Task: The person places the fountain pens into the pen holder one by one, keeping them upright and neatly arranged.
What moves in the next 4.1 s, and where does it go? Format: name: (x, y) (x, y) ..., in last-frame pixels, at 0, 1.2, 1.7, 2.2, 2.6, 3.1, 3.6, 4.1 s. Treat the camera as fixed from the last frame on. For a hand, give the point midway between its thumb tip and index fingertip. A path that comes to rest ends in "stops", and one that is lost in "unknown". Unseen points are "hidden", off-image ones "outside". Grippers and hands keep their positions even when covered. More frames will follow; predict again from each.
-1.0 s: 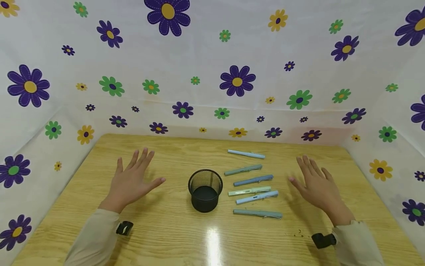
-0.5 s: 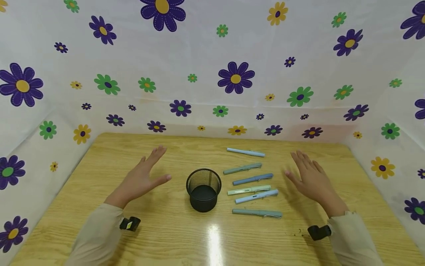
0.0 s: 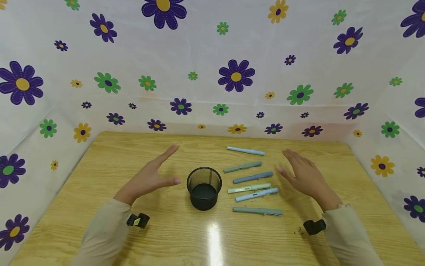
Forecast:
dark blue fountain pen: (253, 177) (253, 177) (253, 177) (253, 177) (253, 177) (253, 177) (259, 176) (264, 174)
left hand: (182, 162) (201, 176) (205, 179) stops
right hand: (280, 160) (269, 169) (267, 172) (265, 173) (264, 175) (264, 175) (271, 176) (276, 170)

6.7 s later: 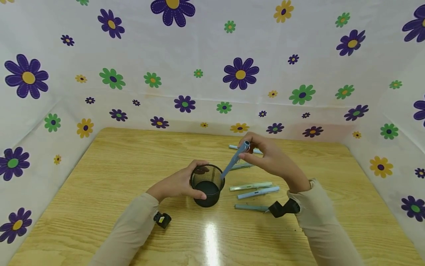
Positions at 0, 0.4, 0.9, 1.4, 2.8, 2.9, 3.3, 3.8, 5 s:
dark blue fountain pen: (234, 160) (221, 167) (216, 175) (212, 179) (205, 176) stops
right hand: (240, 153) (226, 160) (220, 167) (217, 168) (254, 166) (256, 168) (258, 173) (259, 178) (260, 181)

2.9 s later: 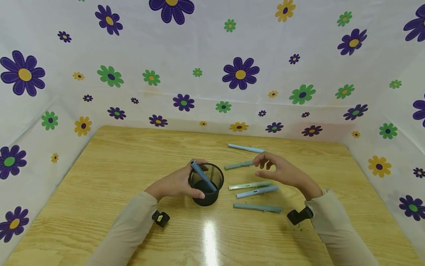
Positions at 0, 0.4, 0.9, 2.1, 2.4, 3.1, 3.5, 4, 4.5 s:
pale green fountain pen: (250, 185) (250, 185) (250, 185) (250, 185) (250, 185) (250, 185) (251, 184) (254, 180) (256, 178)
right hand: (254, 168) (257, 173) (258, 178) (259, 181) (258, 182) (259, 182) (260, 182) (263, 177) (262, 174)

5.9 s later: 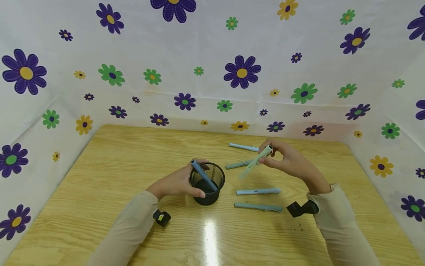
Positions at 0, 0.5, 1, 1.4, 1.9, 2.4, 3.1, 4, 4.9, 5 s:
pale green fountain pen: (256, 162) (250, 159) (238, 158) (226, 167) (215, 175) (210, 181) stops
right hand: (260, 158) (254, 155) (241, 154) (229, 161) (218, 170) (214, 173) (238, 168) (265, 179) (269, 187) (270, 187)

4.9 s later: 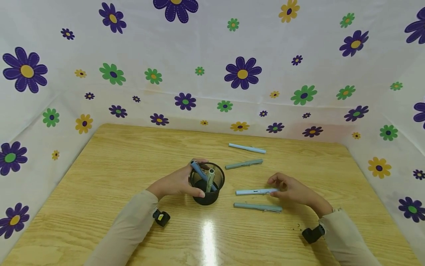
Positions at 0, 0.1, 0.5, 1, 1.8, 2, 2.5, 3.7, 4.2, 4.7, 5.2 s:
light blue fountain pen: (258, 191) (258, 191) (258, 191) (258, 191) (259, 191) (260, 189) (262, 188) (264, 179) (262, 170) (254, 163) (241, 158)
right hand: (269, 187) (269, 187) (269, 188) (268, 189) (270, 189) (271, 186) (272, 184) (268, 173) (265, 164) (258, 157) (245, 153)

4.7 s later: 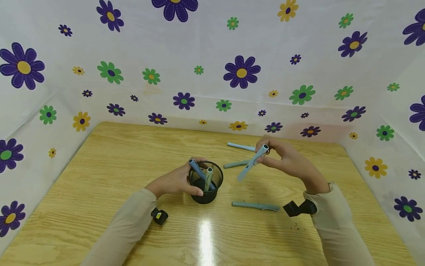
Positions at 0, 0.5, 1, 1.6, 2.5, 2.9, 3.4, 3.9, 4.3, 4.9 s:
light blue fountain pen: (253, 163) (240, 158) (228, 160) (221, 169) (217, 177) (218, 175) (209, 172) stops
right hand: (257, 157) (244, 152) (231, 153) (223, 163) (219, 171) (222, 168) (235, 168) (251, 173) (259, 183) (264, 196)

